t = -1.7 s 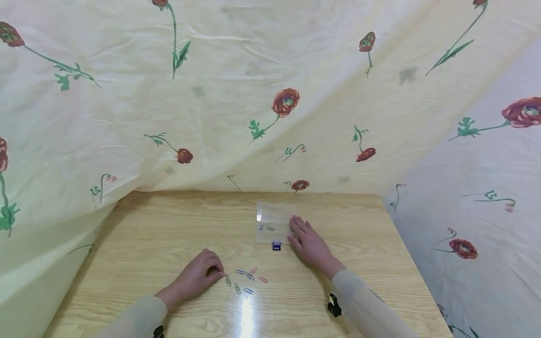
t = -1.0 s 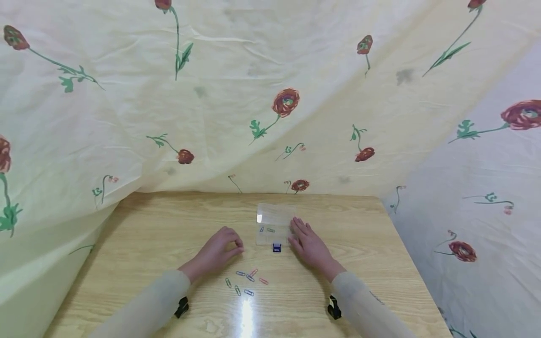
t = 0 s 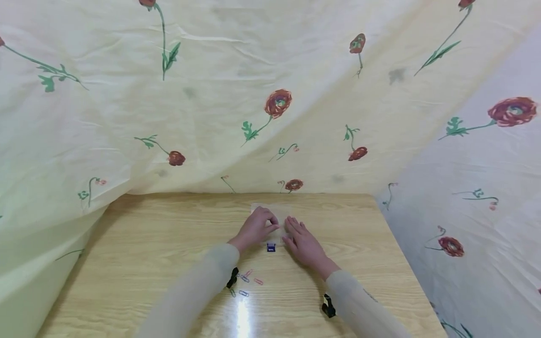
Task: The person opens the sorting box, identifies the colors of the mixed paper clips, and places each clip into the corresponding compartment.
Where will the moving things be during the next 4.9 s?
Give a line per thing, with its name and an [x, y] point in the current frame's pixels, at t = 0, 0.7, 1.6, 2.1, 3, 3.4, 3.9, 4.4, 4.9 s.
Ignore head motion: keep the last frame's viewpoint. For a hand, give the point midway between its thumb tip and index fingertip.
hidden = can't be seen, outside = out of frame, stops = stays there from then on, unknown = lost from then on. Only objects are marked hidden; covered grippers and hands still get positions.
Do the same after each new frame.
left hand: [287, 227] [286, 224] [252, 235] [235, 245] [232, 271] [232, 277] [233, 280] stops

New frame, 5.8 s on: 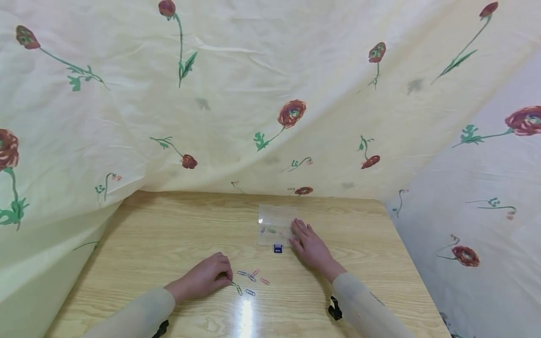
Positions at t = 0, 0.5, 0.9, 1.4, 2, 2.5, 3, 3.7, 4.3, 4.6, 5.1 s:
green paper clip: [233, 284] [234, 283] [235, 277] [247, 246] [272, 228] stops
left hand: [239, 283] [240, 281] [241, 276] [255, 247] [278, 229] [281, 227] [268, 234] [252, 255] [253, 266] [252, 268] [251, 270]

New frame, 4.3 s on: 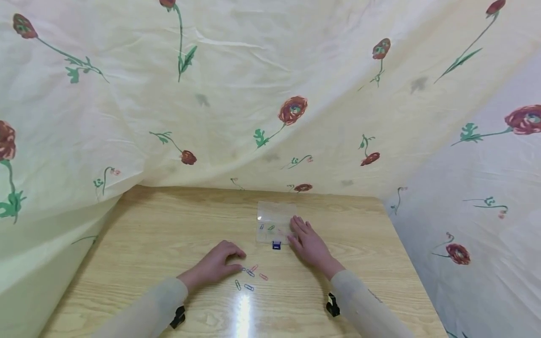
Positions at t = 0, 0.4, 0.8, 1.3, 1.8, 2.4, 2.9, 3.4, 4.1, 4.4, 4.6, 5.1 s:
blue paper clip: [244, 269] [244, 269] [243, 269] [244, 269] [243, 268] [252, 243] [262, 228] stops
left hand: [252, 263] [252, 266] [250, 268] [249, 269] [249, 266] [257, 244] [268, 231] [271, 226] [265, 228] [256, 237] [252, 243] [245, 260]

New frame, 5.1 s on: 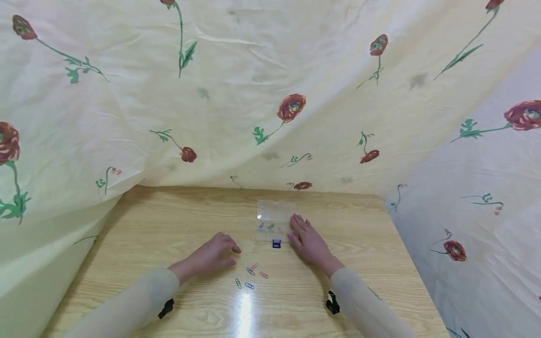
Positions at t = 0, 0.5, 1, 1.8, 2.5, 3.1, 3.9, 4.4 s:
green paper clip: [238, 283] [238, 283] [238, 283] [239, 283] [244, 269] [264, 231] [272, 224] [271, 227]
left hand: [246, 258] [246, 271] [248, 278] [246, 282] [249, 268] [271, 233] [280, 223] [278, 223]

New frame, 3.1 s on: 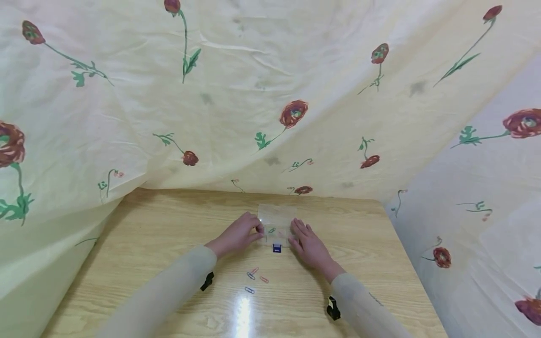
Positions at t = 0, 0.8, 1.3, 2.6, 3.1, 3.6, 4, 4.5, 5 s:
left hand: [271, 237] [281, 227] [279, 227] [255, 261] [257, 267] [257, 275] stops

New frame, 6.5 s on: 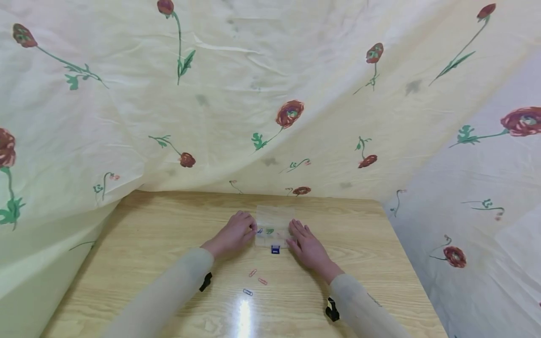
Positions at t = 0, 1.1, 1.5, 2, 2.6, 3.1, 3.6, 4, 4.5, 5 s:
red paper clip: [253, 272] [253, 272] [253, 272] [253, 272] [253, 272] [255, 273] [256, 274] [255, 273] [256, 272] [258, 259]
left hand: [264, 233] [265, 232] [261, 244] [260, 260] [264, 267] [264, 269] [264, 272] [263, 273] [262, 270] [266, 259]

